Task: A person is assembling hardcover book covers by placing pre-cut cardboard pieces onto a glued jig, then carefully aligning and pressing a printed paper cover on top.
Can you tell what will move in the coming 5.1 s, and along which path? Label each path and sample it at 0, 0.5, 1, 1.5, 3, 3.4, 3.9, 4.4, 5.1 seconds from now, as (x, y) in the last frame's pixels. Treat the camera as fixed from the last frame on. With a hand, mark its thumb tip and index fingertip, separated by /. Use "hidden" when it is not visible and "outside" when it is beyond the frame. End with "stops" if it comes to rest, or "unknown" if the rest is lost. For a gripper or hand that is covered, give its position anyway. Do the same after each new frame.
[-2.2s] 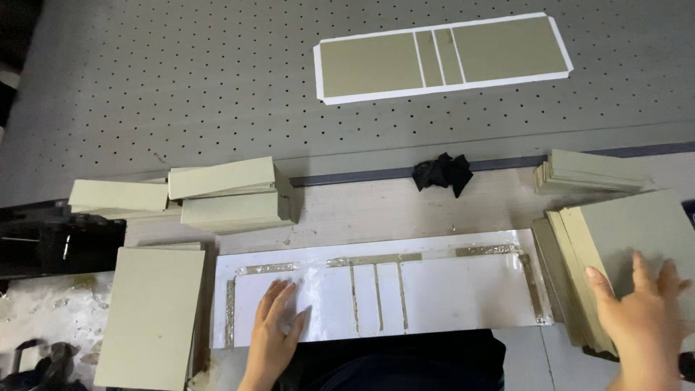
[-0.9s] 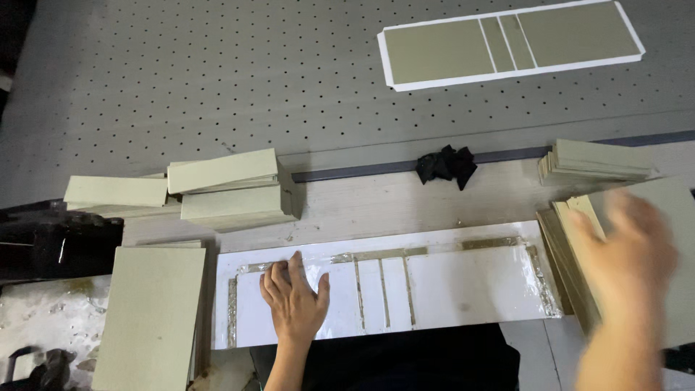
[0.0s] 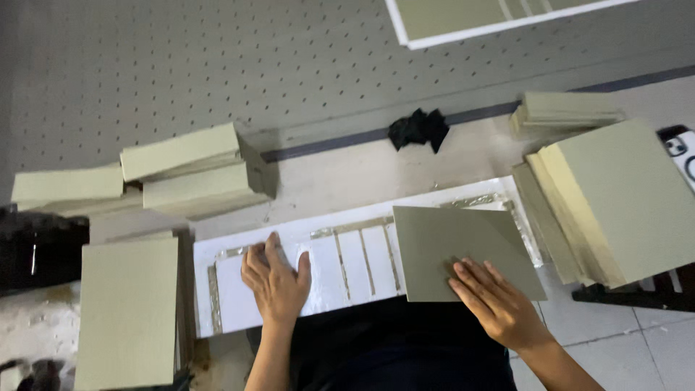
large grey cardboard panel: (630, 201) (630, 201) (630, 201) (634, 194) (284, 293) stops
narrow grey cardboard strip: (195, 185) (195, 185) (195, 185) (195, 185) (195, 185) (195, 185) (195, 185) (170, 207) (388, 276)
left hand: (305, 255)/(272, 237) (306, 255)/(273, 237) (306, 256)/(273, 238) (256, 280)/(240, 251) (264, 307)/(259, 285) (264, 306)/(258, 283) (281, 299)/(256, 277) (279, 301)/(247, 273) (372, 292)/(373, 270)
right hand: (468, 291)/(454, 280) (464, 302)/(444, 295) (455, 297)/(437, 289) (565, 228)/(605, 198) (299, 333)/(281, 326) (301, 331)/(282, 324) (237, 218)/(213, 207) (241, 209)/(216, 207) (411, 303)/(396, 286)

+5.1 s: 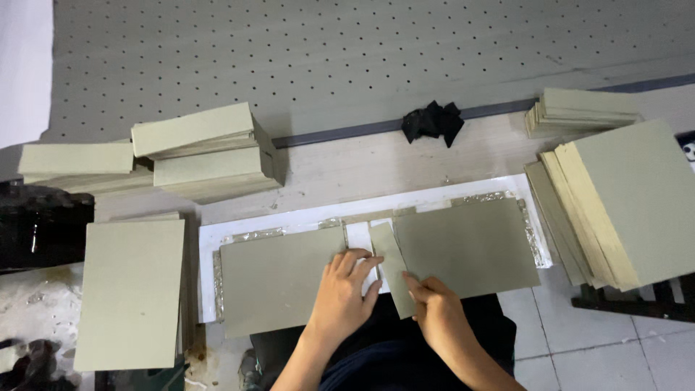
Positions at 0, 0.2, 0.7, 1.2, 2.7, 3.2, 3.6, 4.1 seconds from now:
narrow grey cardboard strip: (207, 167) (207, 167) (207, 167) (207, 167) (365, 271) stops
left hand: (378, 283)/(380, 260) (384, 279)/(388, 258) (385, 264)/(386, 240) (386, 262)/(381, 237) (357, 274)/(361, 252) (360, 267)/(364, 247) (364, 268)/(366, 245) (368, 271)/(368, 245)
right hand: (416, 297)/(401, 280) (418, 298)/(403, 275) (410, 293)/(395, 271) (372, 246)/(355, 215) (384, 298)/(375, 283) (384, 297)/(373, 280) (381, 300)/(372, 278) (400, 274)/(383, 245)

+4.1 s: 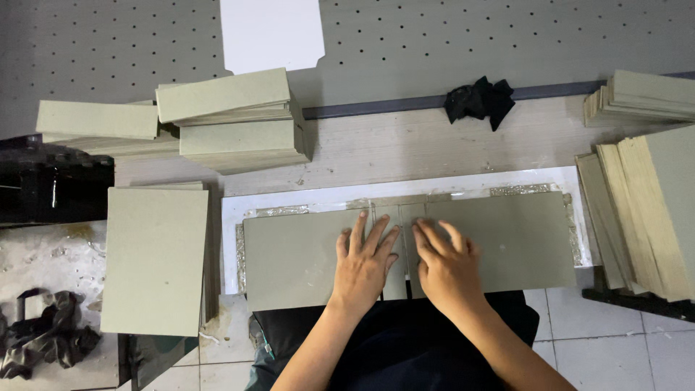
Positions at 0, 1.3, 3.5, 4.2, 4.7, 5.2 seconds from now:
narrow grey cardboard strip: (390, 252) (392, 269) (392, 269) hidden hidden hidden
red printed cover paper with white back: (271, 28) (271, 28) (526, 224) (430, 265) (435, 258) (431, 257)
left hand: (394, 256)/(396, 230) (359, 244)/(347, 221) (249, 210)/(234, 207) (230, 253)/(240, 222) (237, 248)/(244, 218) (237, 249)/(245, 219)
right hand: (427, 262)/(413, 231) (415, 190)/(416, 171) unknown

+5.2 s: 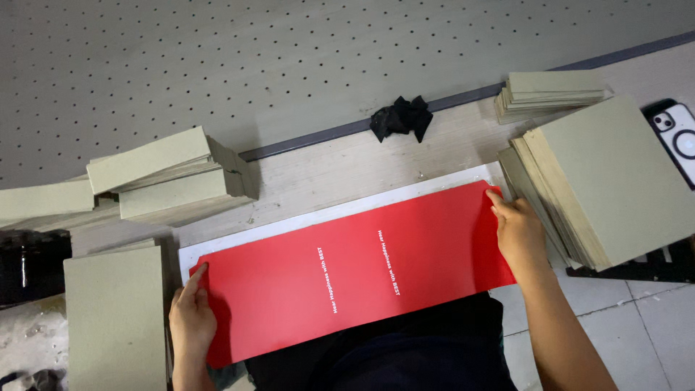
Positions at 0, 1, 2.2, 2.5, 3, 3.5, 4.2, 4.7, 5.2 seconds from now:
left hand: (197, 295)/(203, 264) (197, 299)/(204, 267) (199, 298)/(205, 265) (205, 296)/(206, 265) (227, 285)/(224, 257) (253, 260)/(218, 243) (338, 240)/(325, 211) (252, 278)/(209, 261) (346, 248)/(334, 217)
right hand: (500, 212)/(490, 192) (512, 207)/(503, 194) (513, 207)/(506, 193) (506, 212)/(501, 196) (482, 211)/(485, 190) (450, 212)/(466, 183) (352, 256)/(354, 219) (471, 240)/(490, 208) (346, 223)/(352, 191)

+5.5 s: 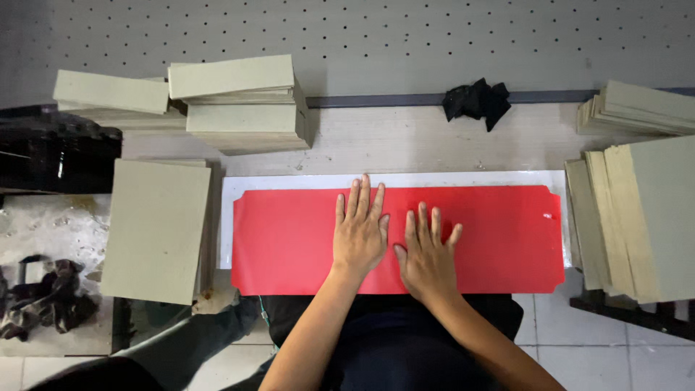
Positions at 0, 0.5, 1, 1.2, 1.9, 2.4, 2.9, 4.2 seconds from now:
large grey cardboard panel: hidden hidden hidden hidden hidden (561, 178) outside outside
large grey cardboard panel: hidden hidden hidden hidden hidden (292, 195) (583, 7) (583, 7)
narrow grey cardboard strip: hidden hidden hidden hidden hidden (456, 187) outside outside
narrow grey cardboard strip: hidden hidden hidden hidden hidden (405, 190) (663, 6) (663, 6)
red printed cover paper with white back: (395, 241) (395, 241) (395, 241) (395, 241) (394, 247) (427, 167) (630, 17) (630, 17)
left hand: (388, 219)/(382, 186) (287, 253)/(270, 224) (342, 243)/(332, 211) (278, 240)/(255, 213) (245, 290)/(247, 274) (183, 196)/(176, 182) (350, 130)/(319, 27) (332, 239)/(321, 212)
right hand: (395, 245)/(409, 212) (489, 241)/(512, 211) (431, 236)/(446, 202) (476, 230)/(498, 200) (549, 279)/(539, 277) (674, 132)/(682, 132) (692, 70)/outside (498, 299)/(487, 285)

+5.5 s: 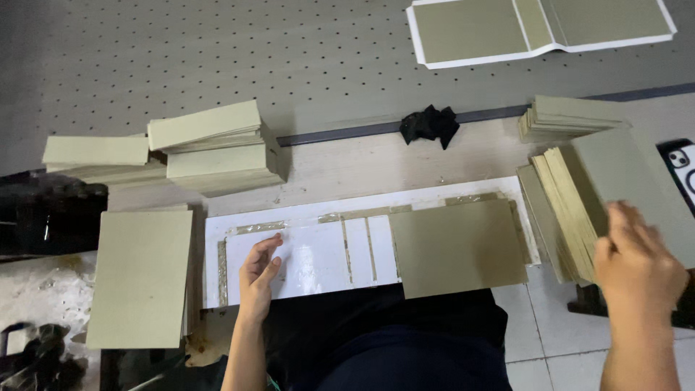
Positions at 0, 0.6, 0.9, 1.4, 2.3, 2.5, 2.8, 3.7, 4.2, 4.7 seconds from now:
large grey cardboard panel: (635, 195) (290, 277) (285, 273) stops
narrow grey cardboard strip: (217, 161) (217, 161) (217, 161) (217, 161) (217, 161) (217, 161) (213, 160) (391, 265) (385, 257) (382, 256)
left hand: (278, 259)/(278, 244) (230, 299)/(225, 287) (233, 293)/(224, 284) (270, 281)/(265, 264) (270, 279)/(263, 259) (266, 275)/(264, 261) (267, 275)/(256, 255) (371, 272)/(378, 256) (381, 260)/(383, 237) (381, 258)/(382, 234)
right hand: (619, 246)/(611, 208) (311, 318)/(291, 304) (304, 315)/(285, 300) (309, 311)/(286, 294) (302, 316)/(283, 283) (277, 210)/(255, 204) (263, 167)/(232, 164) (407, 288)/(397, 274) (397, 277)/(392, 272) (397, 279)/(396, 276)

